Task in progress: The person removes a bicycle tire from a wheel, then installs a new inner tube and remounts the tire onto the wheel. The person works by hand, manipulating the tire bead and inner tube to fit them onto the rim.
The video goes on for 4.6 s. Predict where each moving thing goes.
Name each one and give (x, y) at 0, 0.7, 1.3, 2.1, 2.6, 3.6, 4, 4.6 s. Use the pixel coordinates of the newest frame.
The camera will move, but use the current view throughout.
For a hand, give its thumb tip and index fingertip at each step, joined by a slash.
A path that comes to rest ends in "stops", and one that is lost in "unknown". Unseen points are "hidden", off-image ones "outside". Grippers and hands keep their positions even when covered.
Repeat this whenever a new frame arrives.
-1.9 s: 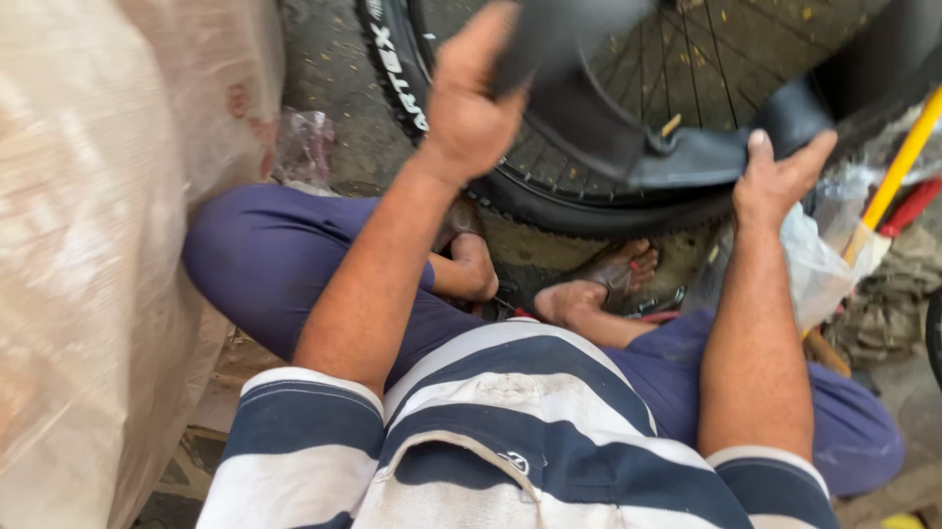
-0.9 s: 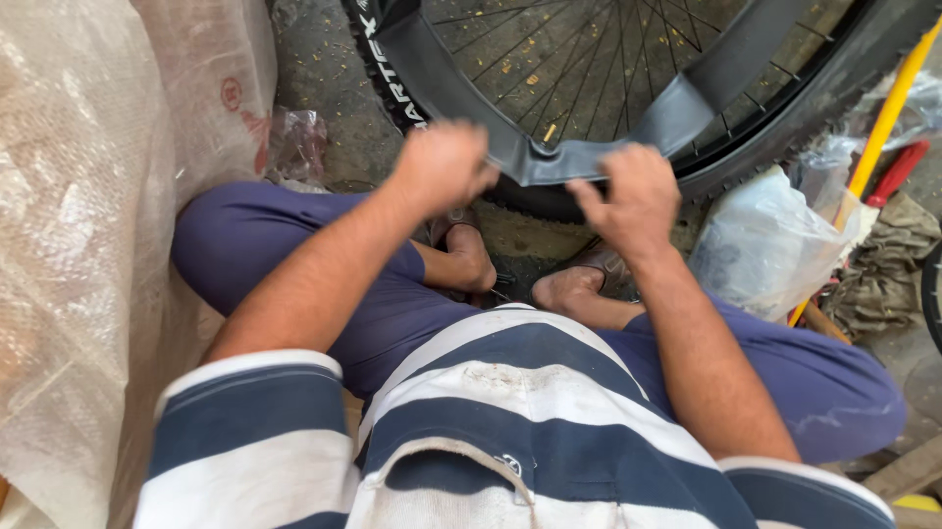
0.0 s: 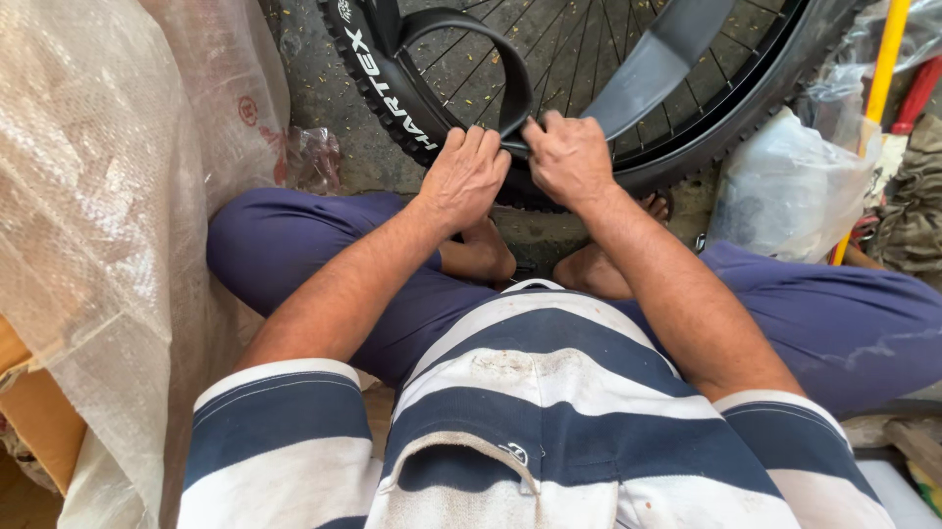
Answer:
black rubber inner tube: (626, 91) (602, 124) (607, 138) (601, 144) (607, 143) (607, 135) (611, 131) (627, 119)
spoked bicycle wheel with black Hartex tire: (581, 51) (567, 63) (568, 79) (563, 86) (550, 90) (551, 80) (550, 76) (556, 73)
left hand: (493, 174)/(488, 169) (495, 164)/(495, 160) (502, 185)/(507, 180) (523, 140)/(520, 141) (506, 169)/(521, 146) (507, 159)/(520, 154) (511, 173)/(511, 151) (514, 169)/(518, 155)
right hand: (534, 152)/(529, 123) (519, 203)/(520, 171) (508, 211)/(513, 183) (522, 204)/(520, 196) (515, 208)/(519, 194) (527, 187)/(525, 183) (523, 182)/(527, 180) (536, 179)/(548, 137)

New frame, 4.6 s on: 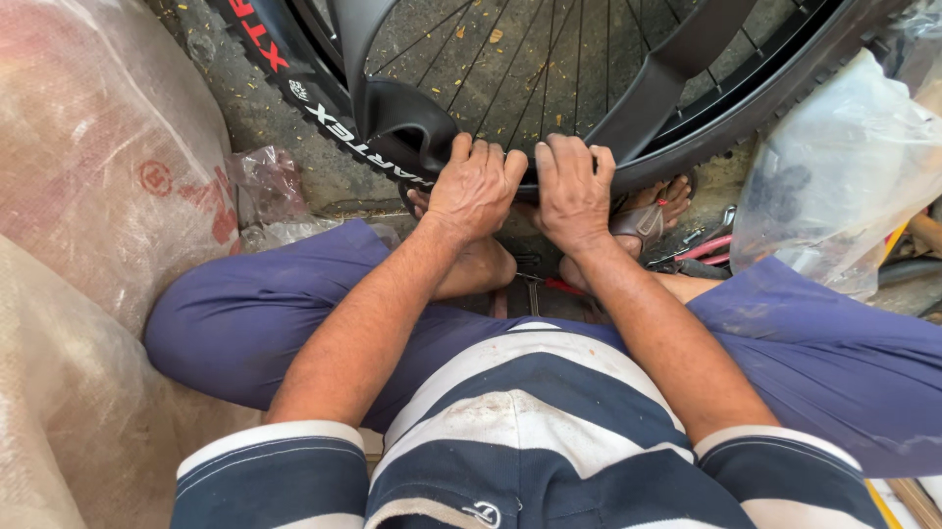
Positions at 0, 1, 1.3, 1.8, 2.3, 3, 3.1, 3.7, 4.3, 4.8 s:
black rubber inner tube: (640, 110) (645, 118) (661, 101) (673, 96) (676, 103) (661, 115) (658, 117) (711, 98) (690, 115) (724, 91)
spoked bicycle wheel with black Hartex tire: (545, 62) (541, 66) (542, 70) (547, 71) (556, 70) (553, 69) (550, 72) stops
left hand: (504, 181)/(506, 166) (507, 174)/(508, 166) (504, 177)/(507, 163) (504, 204)/(498, 184) (501, 196)/(499, 187) (512, 191)/(508, 185) (515, 192)/(514, 183) (521, 199)/(512, 192) (519, 200)/(515, 196) (509, 205)/(506, 192)
right hand: (531, 192)/(540, 147) (534, 193)/(530, 157) (563, 182)/(552, 171) (588, 186)/(576, 183) (584, 179)/(589, 182) (527, 228)/(536, 185) (540, 209)/(543, 174) (597, 220)/(611, 180) (567, 222)/(580, 184) (638, 176)/(616, 167)

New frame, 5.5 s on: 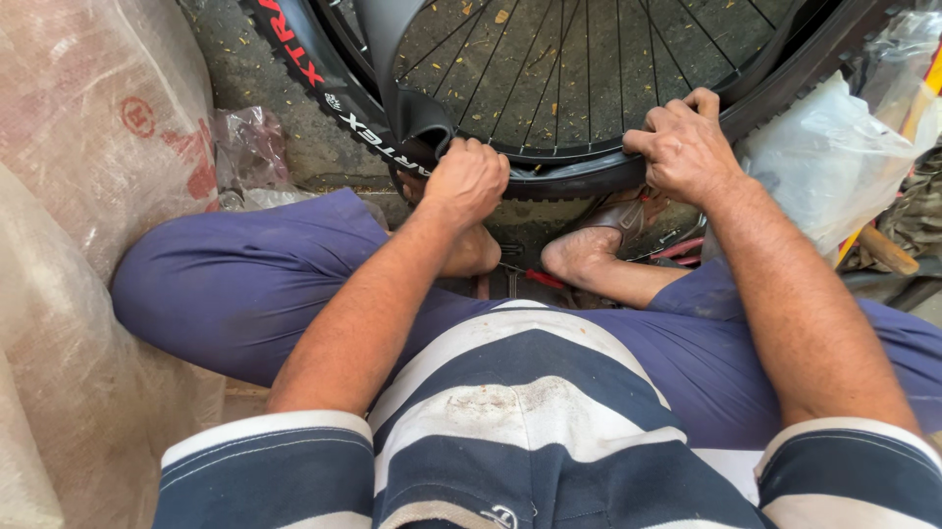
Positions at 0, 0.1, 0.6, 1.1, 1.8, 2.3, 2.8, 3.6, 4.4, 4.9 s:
black rubber inner tube: (412, 110) (414, 111) (413, 111) (411, 108) (411, 114) (414, 122) stops
spoked bicycle wheel with black Hartex tire: (556, 62) (558, 61) (556, 62) (552, 62) (551, 65) (552, 64) (544, 71) (533, 71) stops
left hand: (499, 176)/(489, 168) (501, 175)/(492, 167) (506, 177)/(506, 169) (534, 142)/(536, 142) (537, 138)/(540, 134) (537, 155)/(538, 157) (540, 181)/(538, 163) (551, 180)/(542, 163) (538, 185)/(540, 173) (532, 181)/(537, 175)
right hand: (651, 155)/(629, 151) (649, 155)/(629, 151) (528, 207)/(539, 180) (529, 193)/(526, 180) (541, 199)/(544, 199) (546, 202)/(550, 198) (557, 207)/(561, 210) (555, 220)/(560, 216) (558, 204)/(564, 207) (561, 199)/(567, 196)

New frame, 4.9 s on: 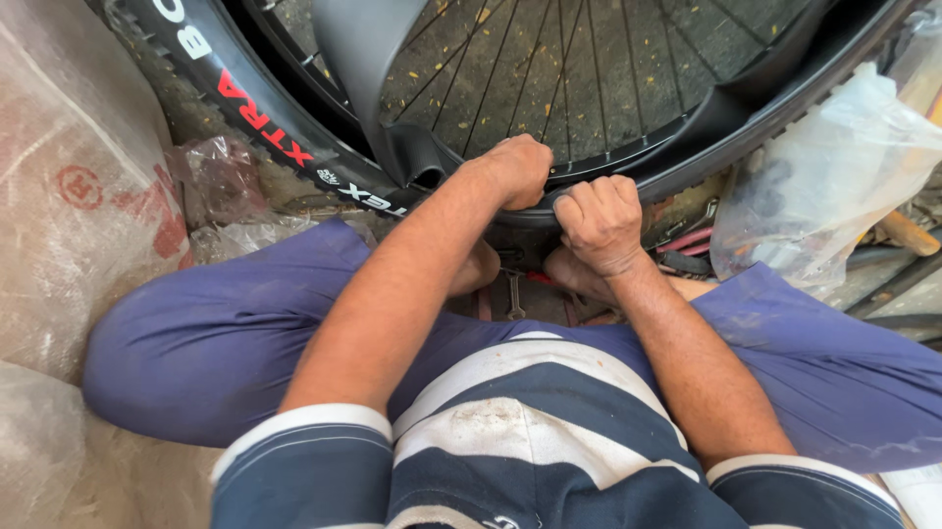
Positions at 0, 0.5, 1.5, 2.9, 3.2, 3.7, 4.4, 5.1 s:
black rubber inner tube: (400, 144) (405, 142) (407, 133) (399, 127) (394, 123) (360, 129) (346, 131) (365, 115)
spoked bicycle wheel with black Hartex tire: (523, 71) (523, 64) (538, 67) (539, 70) (537, 67) (477, 53) (494, 76) (531, 57)
left hand: (529, 190)/(535, 182) (531, 184)/(532, 178) (541, 187)/(538, 164) (530, 190)/(529, 156) (525, 186)/(522, 162) (487, 211)/(500, 198) (463, 232)/(473, 215) (506, 182)/(503, 179)
right hand: (563, 217)/(570, 215) (564, 212)/(571, 205) (567, 192)/(567, 154) (674, 120)/(669, 121) (634, 159)/(642, 148) (726, 170)/(742, 142) (720, 155)/(727, 146) (798, 110)/(802, 94)

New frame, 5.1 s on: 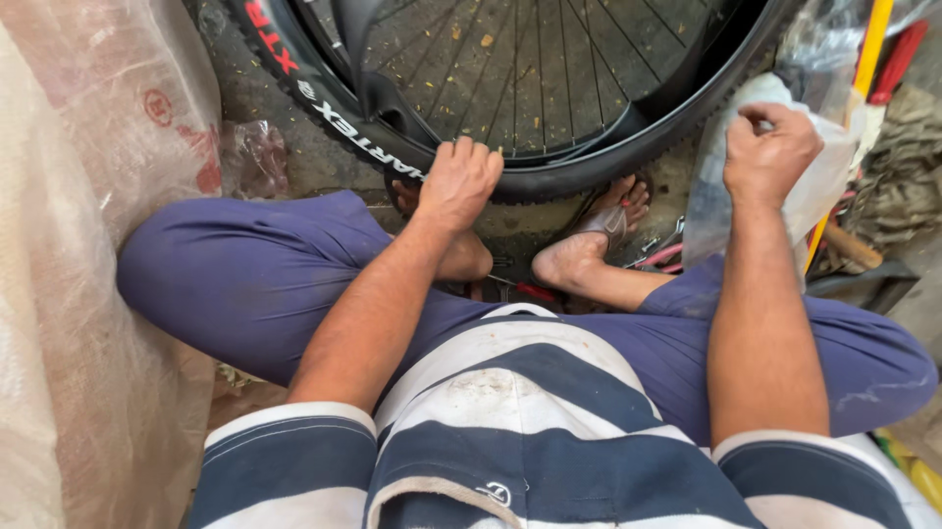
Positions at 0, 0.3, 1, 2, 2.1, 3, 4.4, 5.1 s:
black rubber inner tube: (383, 96) (380, 95) (380, 96) (380, 94) (380, 94) (379, 97) (380, 99) outside
spoked bicycle wheel with black Hartex tire: (515, 59) (520, 52) (518, 59) (515, 60) (515, 61) (516, 62) (523, 55) (475, 8)
left hand: (494, 163)/(491, 161) (489, 163)/(488, 157) (488, 165)/(487, 160) (486, 164)/(486, 157) (486, 164)/(486, 158) (488, 179)/(486, 173) (496, 131)/(494, 112) (506, 138)/(511, 111)
right hand: (724, 109)/(726, 98) (514, 138)/(503, 125) (506, 148)/(488, 141) (486, 143)/(498, 139) (486, 140)/(496, 134) (497, 172)/(497, 113) (488, 161)/(487, 96) (547, 141)/(564, 107)

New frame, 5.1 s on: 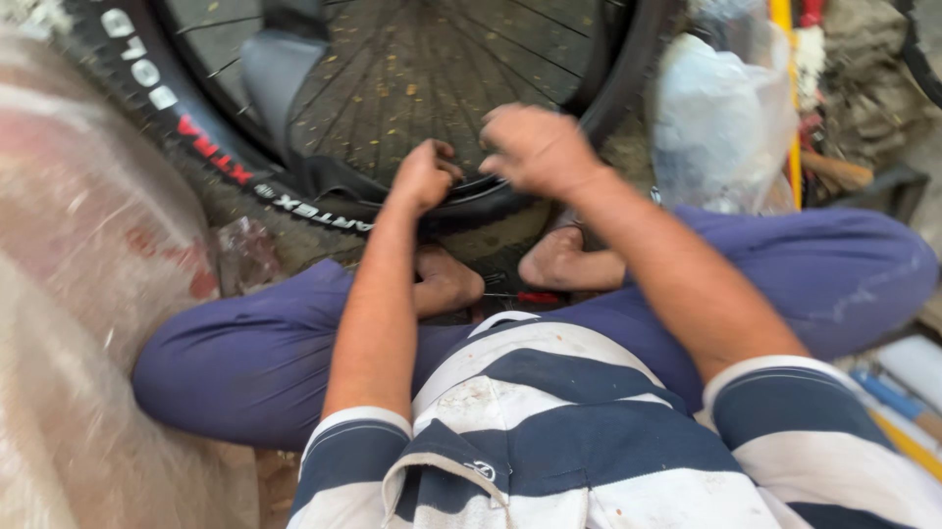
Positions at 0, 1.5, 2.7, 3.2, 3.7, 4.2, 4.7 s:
black rubber inner tube: (280, 88) outside outside outside outside outside (331, 164)
spoked bicycle wheel with black Hartex tire: (390, 66) outside outside outside outside outside (459, 84)
left hand: (457, 169)/(454, 143) (470, 161)/(445, 120) (468, 164)/(443, 124) (469, 163)/(450, 124) (468, 165)/(442, 121) (472, 195)/(442, 170) (441, 206)/(441, 205)
right hand: (488, 165)/(492, 131) (539, 134)/(544, 124) (467, 161)/(459, 150) (468, 163)/(460, 153) (467, 159)/(461, 149) (463, 154)/(462, 154) (456, 199)/(443, 153)

